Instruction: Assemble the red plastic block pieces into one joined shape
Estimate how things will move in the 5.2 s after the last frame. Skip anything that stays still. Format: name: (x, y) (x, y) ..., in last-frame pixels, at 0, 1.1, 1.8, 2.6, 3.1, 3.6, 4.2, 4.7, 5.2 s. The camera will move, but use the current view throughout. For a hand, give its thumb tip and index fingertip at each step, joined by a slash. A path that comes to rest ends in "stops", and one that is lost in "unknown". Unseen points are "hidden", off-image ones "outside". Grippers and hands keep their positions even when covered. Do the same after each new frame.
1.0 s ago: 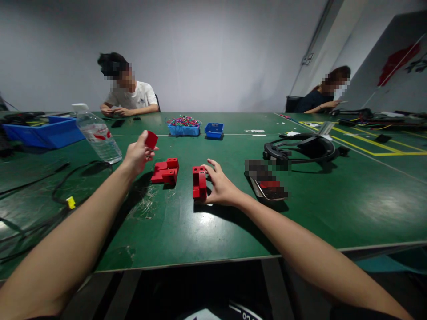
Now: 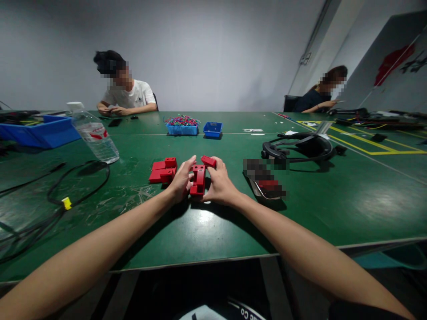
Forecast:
red U-shaped plastic block: (198, 181) hidden (204, 175) (205, 173) (201, 173) stops
flat red plastic plate: (209, 162) (214, 159) (218, 155) (221, 164) (213, 166) (208, 163) (217, 172) (211, 165) (212, 164)
right hand: (196, 200)/(200, 168) (215, 161)/(219, 152) (221, 147)/(214, 157) (225, 146)/(220, 167) (212, 159)/(210, 159) (206, 170)/(204, 158) (219, 150)/(213, 175) (213, 157)/(207, 158) (204, 173)/(206, 163)

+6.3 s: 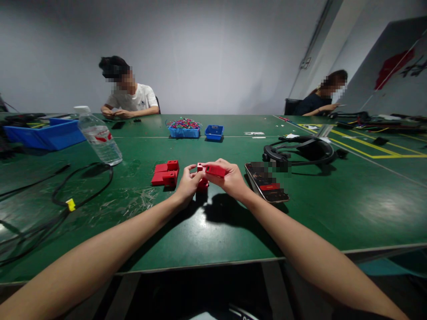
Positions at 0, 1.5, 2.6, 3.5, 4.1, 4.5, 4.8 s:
flat red plastic plate: (216, 171) (209, 175) (212, 172) (207, 173) (206, 179) stops
left hand: (205, 171)/(197, 166) (215, 187)/(203, 168) (207, 168)/(211, 167) (204, 164)/(213, 169) (206, 168)/(212, 168) (209, 173)/(211, 171) (208, 172)/(207, 165)
right hand: (205, 177)/(204, 169) (200, 186)/(202, 165) (204, 175)/(211, 165) (200, 188)/(205, 155) (206, 191)/(208, 152) (209, 192)/(205, 156) (202, 190)/(209, 158)

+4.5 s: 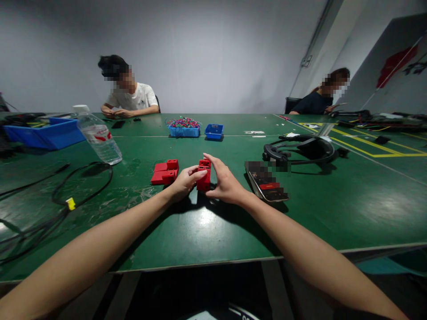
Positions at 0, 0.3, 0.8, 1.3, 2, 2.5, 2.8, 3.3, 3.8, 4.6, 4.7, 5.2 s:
red U-shaped plastic block: (204, 174) (203, 171) (203, 173) (203, 174) (203, 176) (202, 178) (202, 180) (222, 167) (227, 164) (236, 162) stops
flat red plastic plate: (204, 179) (204, 176) (204, 176) (205, 176) (204, 178) (202, 181) (202, 180) (223, 160) (228, 159) (237, 154) stops
red U-shaped plastic block: (171, 172) (171, 172) (171, 172) (171, 172) (171, 172) (171, 172) (171, 172) (171, 172) (171, 172) (171, 172) (171, 166) (182, 169)
left hand: (207, 172)/(209, 170) (206, 171)/(205, 164) (208, 175)/(206, 163) (208, 172)/(207, 168) (210, 175)/(206, 170) (206, 169)/(206, 166) (206, 169)/(208, 166) (214, 193)/(217, 179) (211, 192)/(213, 189) (203, 185)/(200, 181) (197, 178)/(191, 176) (196, 177)/(191, 171)
right hand: (207, 191)/(203, 154) (200, 189)/(207, 157) (198, 190)/(205, 160) (197, 190)/(200, 168) (198, 190)/(202, 167) (197, 199)/(202, 157) (203, 195)/(198, 162) (216, 174)/(224, 153) (204, 178)/(201, 176) (204, 187)/(201, 181) (203, 192)/(201, 183) (204, 187)/(202, 178)

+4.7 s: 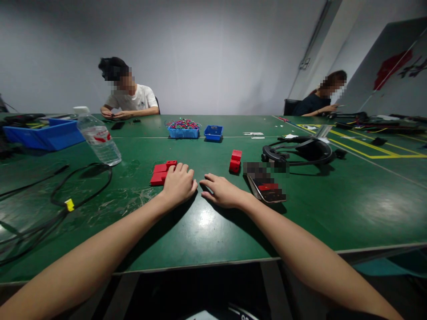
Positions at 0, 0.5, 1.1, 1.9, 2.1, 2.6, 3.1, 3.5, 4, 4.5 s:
red U-shaped plastic block: (171, 168) (182, 171) (205, 174) (205, 178) (207, 178) stops
left hand: (196, 180)/(190, 177) (196, 179)/(190, 173) (206, 186)/(208, 177) (202, 175)/(204, 181) (202, 175)/(204, 182) (202, 174)/(206, 177) (203, 173)/(205, 182) stops
right hand: (202, 194)/(200, 184) (203, 188)/(201, 180) (211, 171)/(212, 166) (205, 173)/(201, 167) (206, 173)/(201, 167) (208, 172)/(206, 161) stops

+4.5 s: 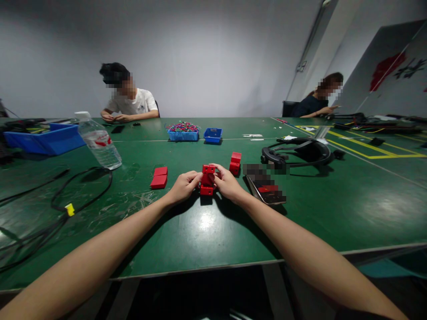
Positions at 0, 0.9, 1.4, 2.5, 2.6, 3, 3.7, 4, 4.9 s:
red U-shaped plastic block: (208, 180) (207, 180) (209, 179) (206, 174) (206, 175) (201, 173) (210, 181) (209, 174) (205, 165)
left hand: (203, 176)/(204, 185) (204, 176)/(206, 183) (207, 179)/(210, 177) (208, 181)/(199, 170) (210, 186)/(200, 170) (197, 167)/(196, 173) (214, 204)/(213, 174) (210, 188)/(206, 164) (194, 161)/(204, 174)
right hand: (209, 175)/(206, 167) (206, 182)/(207, 164) (210, 174)/(211, 167) (210, 175)/(211, 169) (210, 176)/(210, 170) (204, 177)/(206, 179) (207, 183)/(207, 179) (210, 175)/(209, 172) (214, 165)/(216, 164)

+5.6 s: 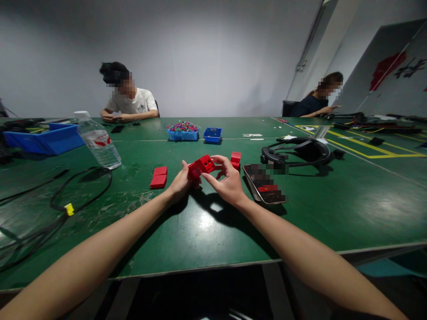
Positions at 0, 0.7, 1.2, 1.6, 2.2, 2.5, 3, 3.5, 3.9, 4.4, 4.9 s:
red U-shaped plastic block: (201, 168) (203, 173) (200, 176) (198, 173) (204, 175) (205, 174) (209, 175) (208, 171) (207, 175) (205, 180) (206, 180)
left hand: (185, 159)/(201, 172) (194, 163)/(197, 164) (192, 166)/(196, 165) (191, 167)/(188, 160) (206, 179)/(199, 161) (209, 185)/(201, 163) (210, 188)/(208, 168) (211, 186)/(206, 178) (212, 192)/(209, 184) (204, 176)/(205, 180) (203, 176)/(206, 180)
right hand: (204, 174)/(212, 158) (213, 181)/(203, 169) (212, 183)/(204, 166) (200, 186)/(204, 166) (213, 184)/(207, 168) (214, 184)/(209, 166) (212, 181)/(212, 161) (214, 173)/(213, 158) (208, 173)/(211, 160) (206, 176)/(207, 165) (209, 175)/(204, 161)

